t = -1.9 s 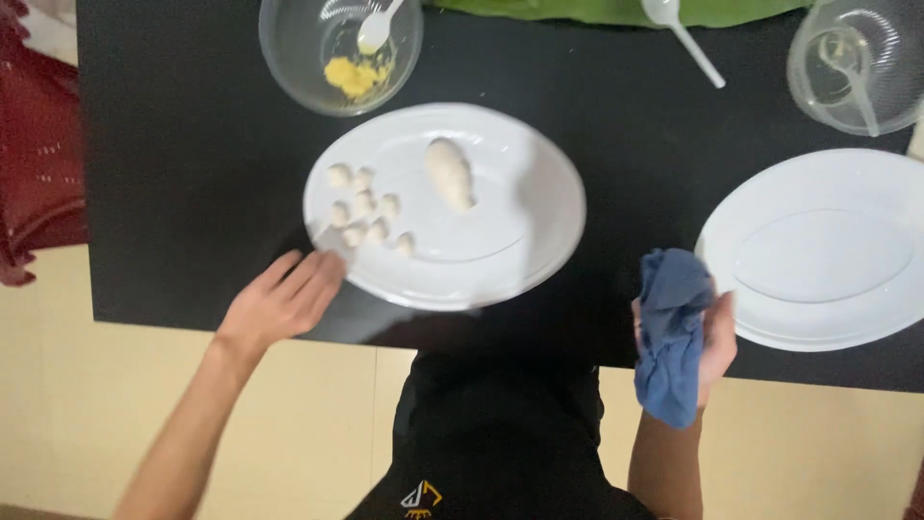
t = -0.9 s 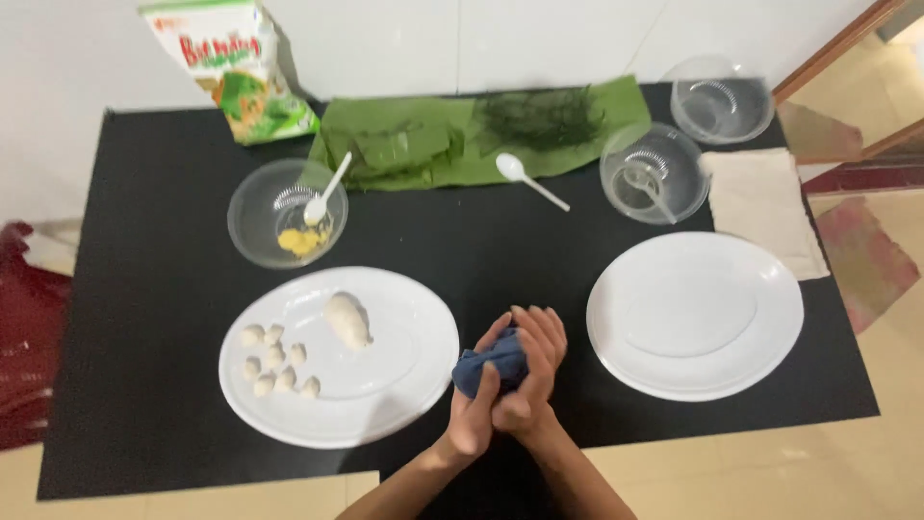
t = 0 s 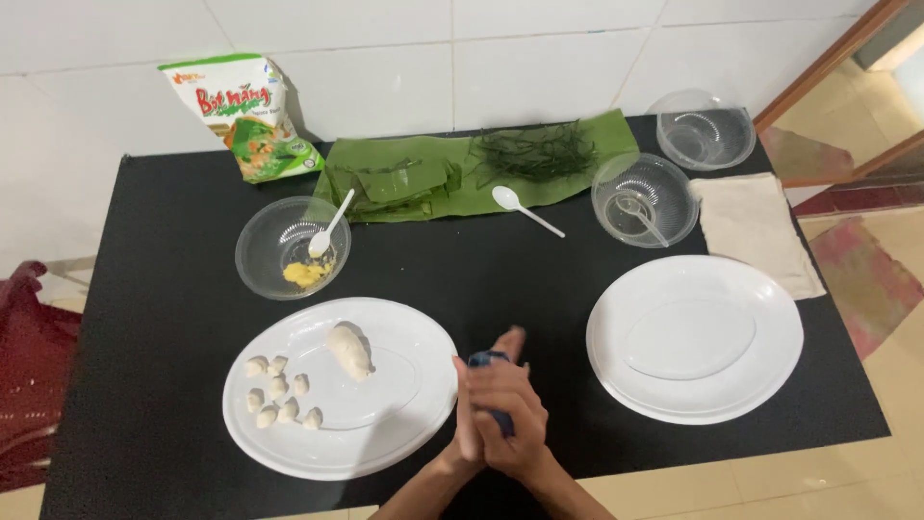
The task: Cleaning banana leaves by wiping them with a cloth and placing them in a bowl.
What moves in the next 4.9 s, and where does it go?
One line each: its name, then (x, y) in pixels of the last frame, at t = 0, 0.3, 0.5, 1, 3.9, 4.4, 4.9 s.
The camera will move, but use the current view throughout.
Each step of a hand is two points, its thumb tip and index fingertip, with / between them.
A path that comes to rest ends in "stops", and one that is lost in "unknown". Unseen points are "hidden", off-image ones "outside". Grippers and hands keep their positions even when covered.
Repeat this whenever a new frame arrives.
blue cloth: (491, 387) (501, 402) (496, 410) (504, 378) (719, 359) (714, 357) (710, 353)
stack of banana leaf pieces: (393, 188) (393, 188) (393, 188) (393, 188) hidden hidden (516, 228)
left hand: (443, 365)/(507, 350) (451, 350)/(496, 333) (457, 340)/(484, 325) (497, 366)/(500, 347) unknown
right hand: (484, 409)/(477, 400) (553, 389)/(510, 434) (554, 390)/(509, 440) (585, 389)/(566, 338) (755, 351)/(731, 359) (746, 348)/(723, 354) (741, 344)/(717, 350)

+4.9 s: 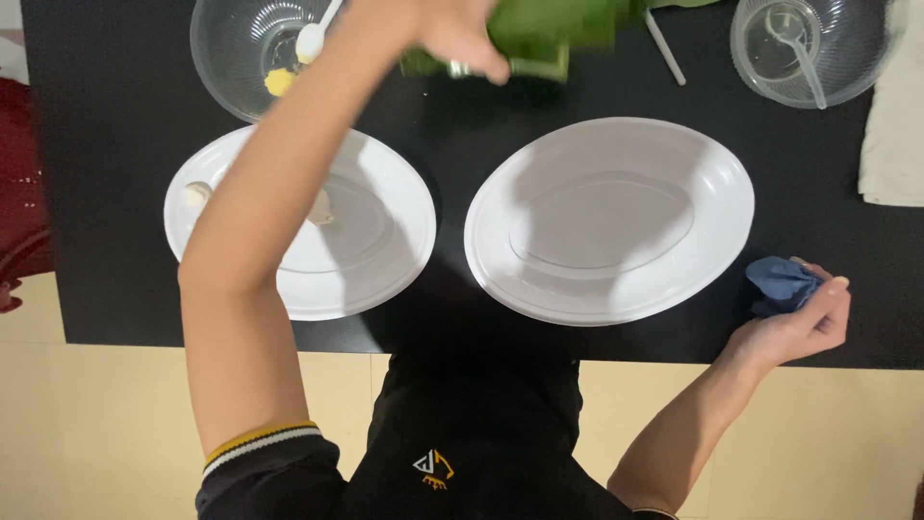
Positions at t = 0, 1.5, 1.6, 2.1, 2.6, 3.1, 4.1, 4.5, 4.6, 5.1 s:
blue cloth: (783, 285) (770, 283) (768, 282) (767, 283) (768, 281) (760, 264) (662, 210) (662, 210) (662, 210) (654, 204)
stack of banana leaf pieces: (531, 32) (511, 98) stops
narrow green banana leaf strip: hidden (504, 82) (504, 82) (501, 79) (596, 223) (587, 219) (575, 210) (582, 214) stops
left hand: (505, 98)/(479, 59) (484, 138)/(480, 96) (498, 170)/(471, 103) (465, 108)/(467, 117) (549, 236)/(563, 238) (533, 332)/(537, 250) (542, 340)/(533, 248) (525, 310)/(539, 254) (540, 339)/(539, 253) (539, 341)/(540, 244)
right hand: (840, 285)/(795, 282) (828, 283)/(786, 272) (827, 283)/(785, 271) (824, 279)/(783, 274) (827, 279)/(787, 273) (770, 282)/(787, 250) unknown

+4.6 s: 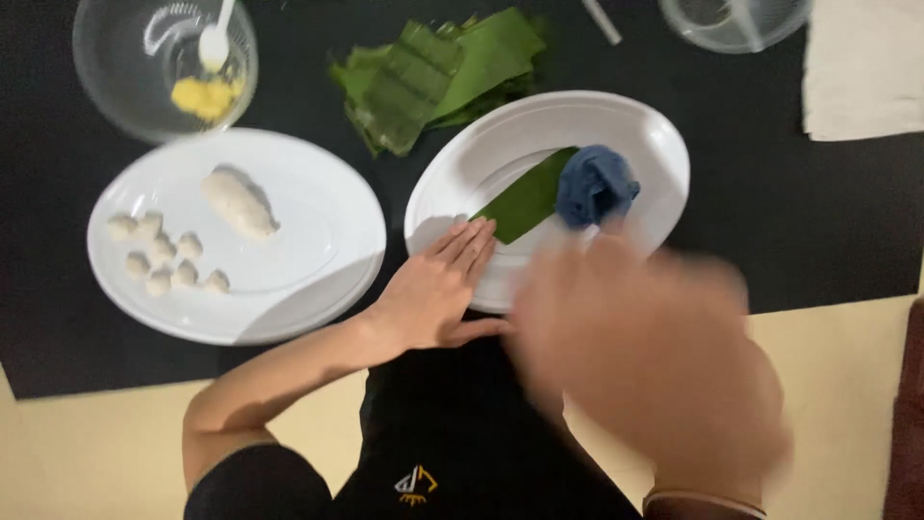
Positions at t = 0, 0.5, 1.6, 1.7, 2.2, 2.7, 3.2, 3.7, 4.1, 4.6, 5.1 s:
blue cloth: (596, 186) (599, 175) (634, 187) (689, 191) (697, 233) (719, 245) (525, 201) (613, 178) (720, 243) (705, 253) (704, 251)
narrow green banana leaf strip: (528, 195) (527, 196) (531, 202) (537, 198) (544, 191) (533, 215) (556, 213) (545, 217) (559, 222) (559, 165) hidden
left hand: (503, 327)/(493, 239) (503, 329)/(492, 230) (500, 296)/(492, 234) (504, 253)/(490, 228) (515, 230)/(471, 200) (501, 221)/(517, 211) (506, 294)/(492, 232) (504, 290)/(493, 229) (523, 236)/(506, 202) (490, 140)/(479, 153) outside
right hand: (545, 262)/(585, 308) (593, 201)/(589, 171) (654, 185)/(664, 154) (733, 197)/(759, 161) (733, 238)/(731, 189) (755, 250)/(767, 208) (529, 231)/(520, 208) (617, 200)/(601, 175) (755, 240)/(746, 198) (745, 246)/(739, 214) (747, 241)/(737, 212)

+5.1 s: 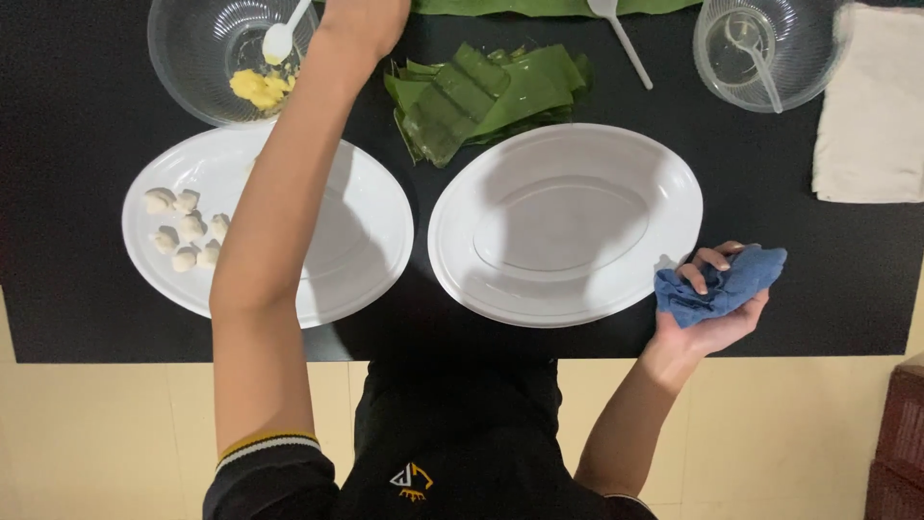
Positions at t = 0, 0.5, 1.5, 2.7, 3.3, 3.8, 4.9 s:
blue cloth: (719, 285) (717, 282) (724, 279) (634, 222) (639, 232) (663, 224) (560, 246)
dark ridged banana leaf piece: (453, 104) (453, 104) (553, 221) (548, 220) (551, 238) (604, 254) (556, 231)
left hand: (476, 11)/(453, 11) (470, 86)/(423, 40) (564, 203)/(560, 178) (511, 293)/(504, 241) (529, 239)/(518, 209) (543, 259)/(555, 248) (506, 263)/(522, 242)
right hand: (760, 280)/(753, 252) (756, 279)/(749, 250) (774, 276)/(770, 251) (630, 211)/(657, 189) (631, 236)/(661, 201) (640, 233)/(684, 213) (556, 260)/(554, 223)

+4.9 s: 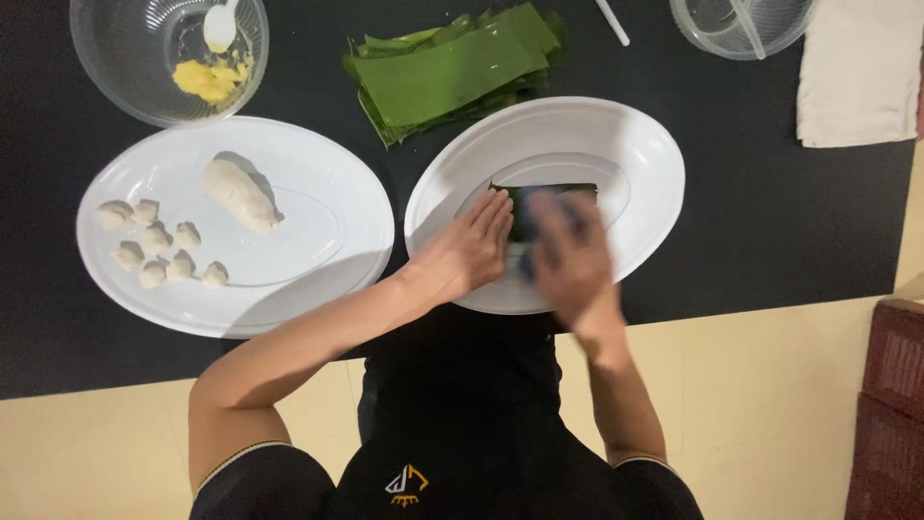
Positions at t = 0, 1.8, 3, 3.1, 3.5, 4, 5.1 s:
blue cloth: (549, 224) (670, 256) (678, 259) (687, 260) (585, 231) (567, 207) (671, 237)
wide green banana leaf strip: (450, 68) (450, 68) (492, 145) (514, 187) (513, 231) (517, 230) (483, 209)
left hand: (495, 246)/(508, 223) outside/(366, 18) (449, 127)/(447, 147) (477, 173)/(471, 187) (475, 231)/(472, 223) (472, 226)/(471, 222) (479, 174)/(433, 140)
right hand: (546, 238)/(540, 201) (722, 251)/(711, 241) (748, 250)/(723, 230) (760, 252)/(731, 232) (594, 231)/(618, 194) (555, 205)/(575, 194) (695, 226)/(708, 224)

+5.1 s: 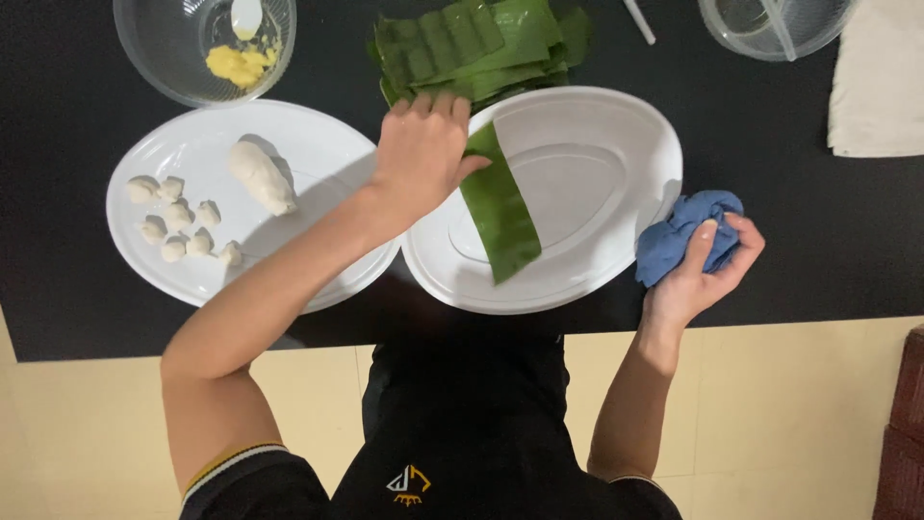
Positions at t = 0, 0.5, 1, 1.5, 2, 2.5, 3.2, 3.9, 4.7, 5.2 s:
blue cloth: (687, 235) (682, 243) (558, 229) (600, 185) (668, 235) (490, 222) (541, 214) (646, 226) stops
wide green banana leaf strip: (498, 202) (511, 137) (526, 204) (525, 209) (532, 182) (527, 194) (508, 206) (516, 9) hidden hidden
left hand: (495, 166)/(451, 131) (479, 121)/(465, 151) (492, 237)/(501, 239) (473, 235)/(482, 238) (462, 226)/(482, 212) (458, 251)/(467, 239) (452, 268)/(460, 248) (372, 18)/(392, 31) unknown
right hand: (712, 224)/(727, 223) (710, 235)/(724, 233) (558, 222)/(564, 210) (596, 167)/(615, 157) (676, 213)/(690, 217) (481, 230)/(471, 215) (544, 208)/(537, 201) (669, 211)/(679, 210) (673, 207)/(683, 215) (678, 214)/(687, 216)

